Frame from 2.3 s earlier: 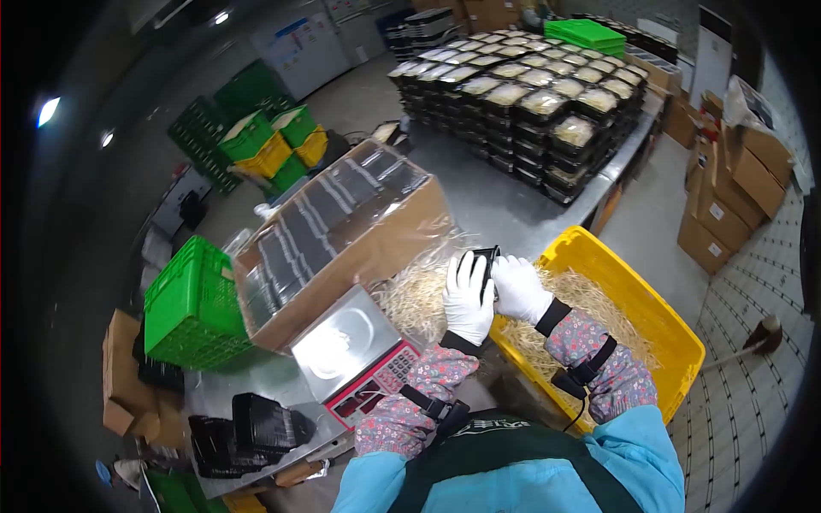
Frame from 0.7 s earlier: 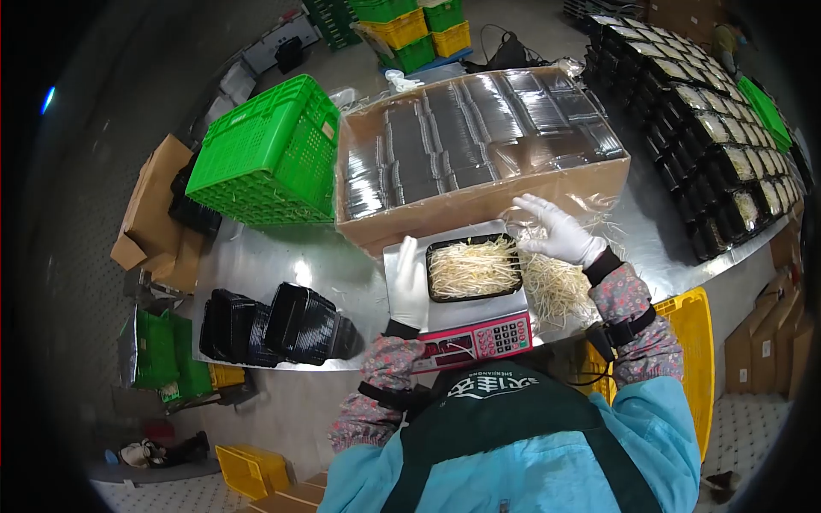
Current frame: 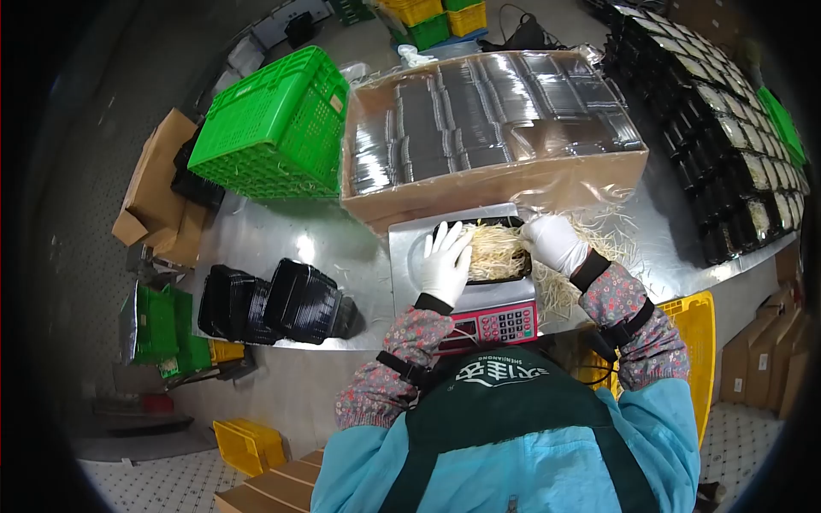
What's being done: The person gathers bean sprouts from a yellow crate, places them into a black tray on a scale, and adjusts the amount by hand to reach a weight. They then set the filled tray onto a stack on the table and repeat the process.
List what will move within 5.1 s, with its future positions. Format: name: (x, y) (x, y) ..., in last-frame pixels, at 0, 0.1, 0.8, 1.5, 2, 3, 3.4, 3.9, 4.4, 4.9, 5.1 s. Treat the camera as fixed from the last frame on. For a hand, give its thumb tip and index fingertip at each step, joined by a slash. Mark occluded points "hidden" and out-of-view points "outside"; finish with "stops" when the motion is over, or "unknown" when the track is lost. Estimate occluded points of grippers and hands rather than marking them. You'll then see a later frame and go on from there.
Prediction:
clear plastic lid: hidden hidden hidden hidden hidden hidden hidden hidden hidden (602, 129) (546, 185)
left hand: (469, 250)/(470, 234) (465, 251)/(469, 233) (385, 252)/(380, 232) (475, 263)/(472, 233) (468, 262)/(463, 232) (457, 239)/(450, 213) (489, 248)/(484, 227) (487, 245)/(483, 225) (401, 254)/(396, 236) (394, 273)/(394, 257) (410, 263)/(405, 240)
right hand: (525, 243)/(530, 242) (543, 233)/(547, 230) (517, 250)/(510, 221) (517, 250)/(511, 233) (568, 220)/(571, 214) (530, 211)/(539, 192) (549, 197)/(551, 188) (468, 245)/(486, 213) (571, 147)/(574, 139) (595, 117)/(588, 98) (559, 194)/(549, 163)

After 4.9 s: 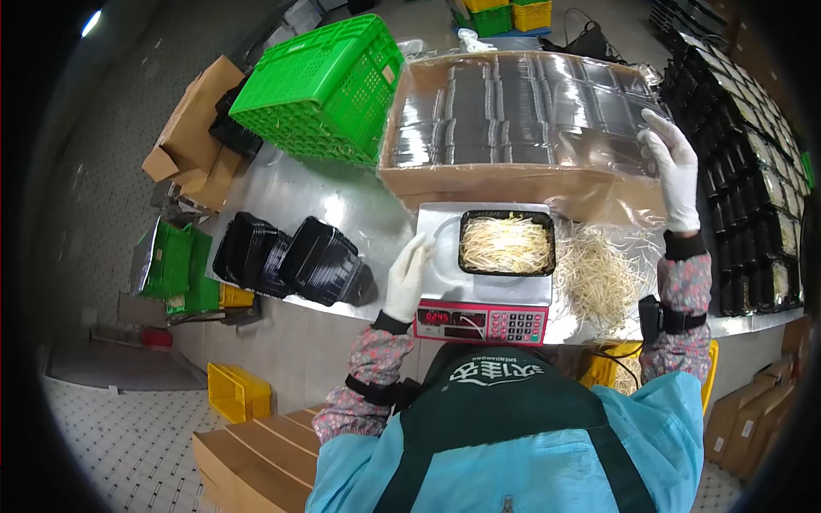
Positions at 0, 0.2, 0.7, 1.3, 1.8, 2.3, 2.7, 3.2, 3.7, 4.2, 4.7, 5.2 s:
black plastic tray: (507, 244) (507, 244) (505, 240) (505, 242) (506, 239) (600, 280) (787, 283) stops
clear plastic lid: (649, 151) (586, 193) (505, 236) (505, 240) (507, 237) (604, 279) (790, 282) stops
black plastic tray: hidden hidden hidden hidden hidden hidden hidden hidden hidden (529, 182) (622, 265) (621, 272)
left hand: (417, 251)/(421, 234) (435, 243)/(435, 220) (465, 218)/(459, 210) (466, 220)/(466, 214) (465, 263)/(463, 258) (553, 266)/(553, 243) (493, 235)/(497, 228) (410, 230)/(407, 224) (317, 265)/(311, 270) (524, 242)/(528, 232) (636, 339)/(660, 324) (637, 422)/(650, 410)
right hand: (644, 138)/(641, 117) (595, 206)/(591, 173) (540, 211)/(547, 207) (533, 211)/(536, 214) (541, 258)/(556, 258) (633, 273)/(632, 264) (788, 307)/(789, 307) (794, 311)/(788, 309) (754, 304)/(754, 295) (745, 386)/(750, 373) outside (620, 463)/(630, 480)

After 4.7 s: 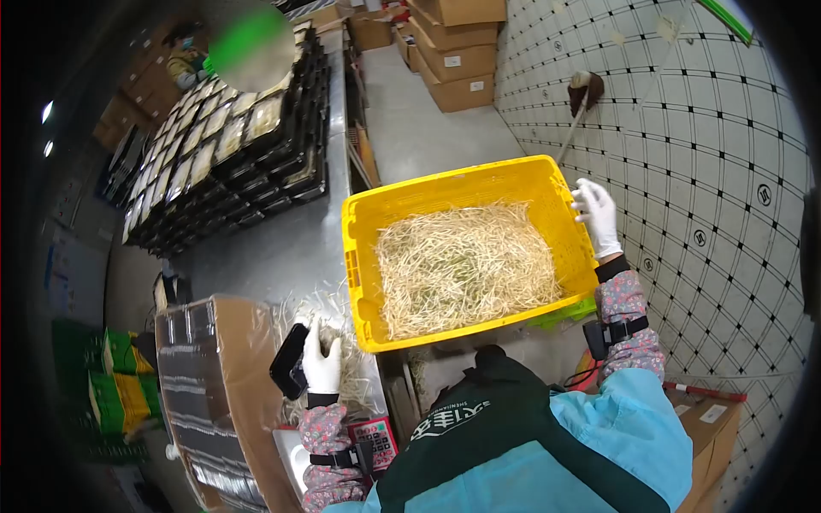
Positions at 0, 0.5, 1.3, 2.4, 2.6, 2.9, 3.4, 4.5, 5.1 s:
bunch of bean sprouts: hidden hidden hidden hidden (434, 265) (431, 275) (421, 260) (435, 292) (449, 232)
left hand: (341, 343)/(321, 322) (435, 279)/(423, 264) (403, 266)/(406, 264) (404, 283)/(392, 289) (425, 277)/(412, 281) (422, 268)/(414, 265) (432, 277)/(422, 270) (429, 312)/(415, 272) (428, 299)/(428, 275)
right hand: (577, 191)/(574, 184) (496, 251)/(516, 216) (516, 223)/(511, 208) (510, 235)/(510, 236) (450, 265)/(454, 255) (456, 250)/(460, 241) (426, 254)/(430, 239) (461, 298)/(441, 268) (456, 236)/(451, 215)

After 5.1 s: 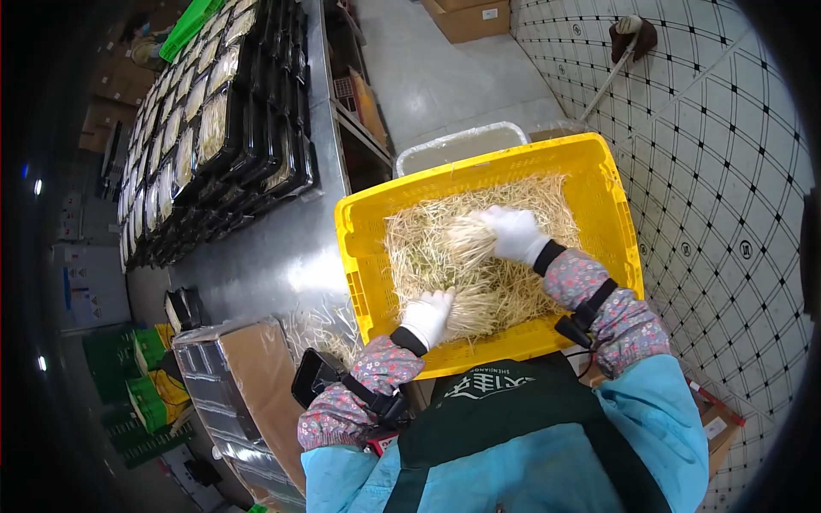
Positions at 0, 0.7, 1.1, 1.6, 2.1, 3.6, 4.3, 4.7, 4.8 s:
black plastic tray: (317, 378) (317, 378) (317, 378) (317, 378) (317, 379) (305, 438) (342, 492) stops
bunch of bean sprouts: (471, 244) (480, 263) (473, 266) (446, 301) (446, 295) (333, 435) (339, 501) (333, 496) (333, 493)
left hand: (447, 325)/(447, 296) (462, 283)/(455, 267) (458, 304)/(454, 266) (363, 335)/(350, 317) (295, 395)/(284, 387) (319, 441)/(286, 449) (347, 500)/(328, 501) (342, 496)/(327, 495) (341, 495)/(328, 494)
right hand: (480, 249)/(473, 220) (507, 257)/(500, 248) (494, 253)/(489, 239) (456, 318)/(452, 261) (469, 311)/(445, 258) (375, 375)/(350, 366) (360, 493)/(336, 497) (330, 469)/(322, 468) (326, 467)/(324, 465)

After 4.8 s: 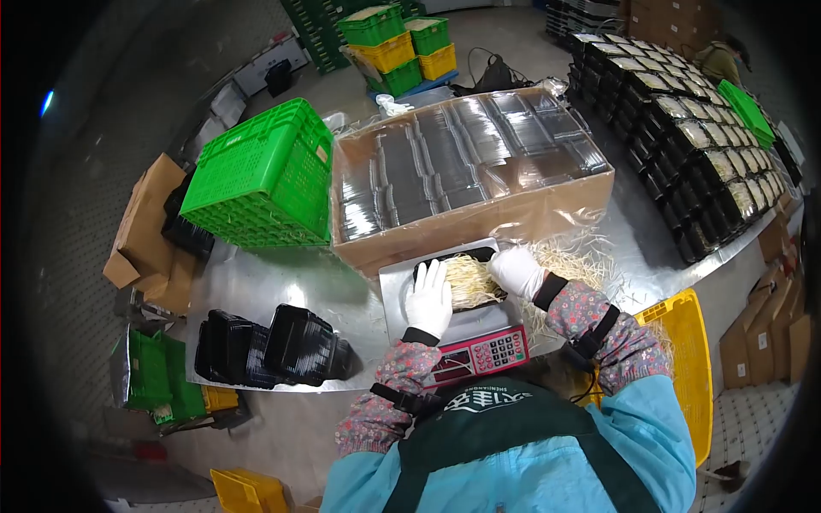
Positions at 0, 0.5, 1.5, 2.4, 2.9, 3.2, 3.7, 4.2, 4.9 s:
clear plastic lid: hidden hidden hidden hidden hidden hidden hidden (513, 169) (461, 279)
left hand: (447, 286)/(443, 266) (397, 282)/(394, 263) (405, 273)/(395, 255) (457, 303)/(450, 261) (477, 293)/(459, 256) (472, 287)/(464, 263) (456, 287)/(427, 258) (455, 280)/(454, 266) (421, 306)/(414, 288)
right hand: (499, 274)/(500, 271) (564, 255)/(569, 256) (465, 272)/(463, 262) (490, 293)/(469, 244) (467, 263)/(467, 242) (450, 281)/(459, 254) (499, 183)/(500, 179) (518, 167)/(524, 164) (507, 272)/(505, 237)

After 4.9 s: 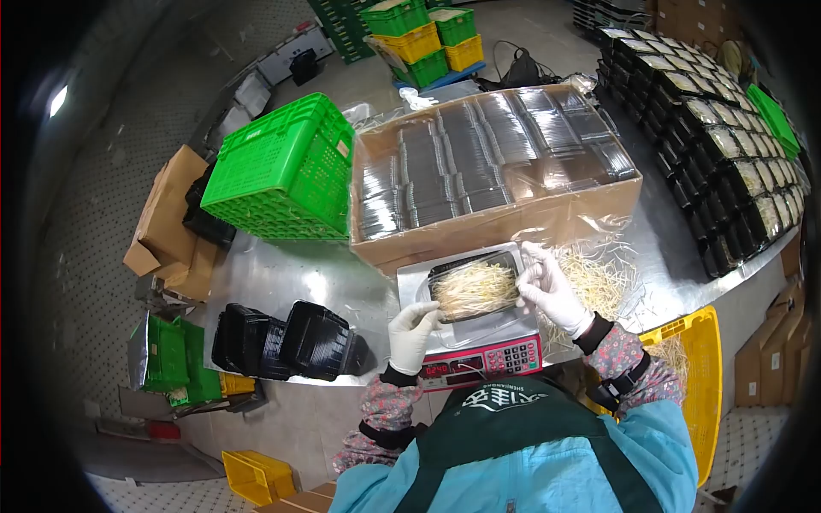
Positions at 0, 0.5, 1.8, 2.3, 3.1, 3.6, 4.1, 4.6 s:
black plastic tray: (473, 287) (476, 286) (489, 274) (654, 218) (645, 166) stops
clear plastic lid: (476, 289) (476, 283) (487, 272) (654, 216) (645, 163) stops
black plastic tray: hidden hidden hidden hidden hidden (314, 329) (275, 305) (597, 248)
bunch of bean sprouts: (475, 289) (476, 287) (489, 273) (655, 217) (645, 164) stops
left hand: (435, 313)/(429, 294) (428, 277)/(423, 270) (451, 302)/(447, 299) (599, 263)/(601, 245) (512, 275)/(511, 267) (328, 343)/(307, 339) (292, 320)/(289, 320) (570, 274)/(580, 266)
right hand: (523, 286)/(524, 248) (502, 260)/(510, 245) (536, 294)/(543, 289) (676, 226)/(674, 220) (657, 175)/(653, 185) (669, 209)/(662, 205) (582, 229)/(585, 217) (495, 395)/(492, 374)

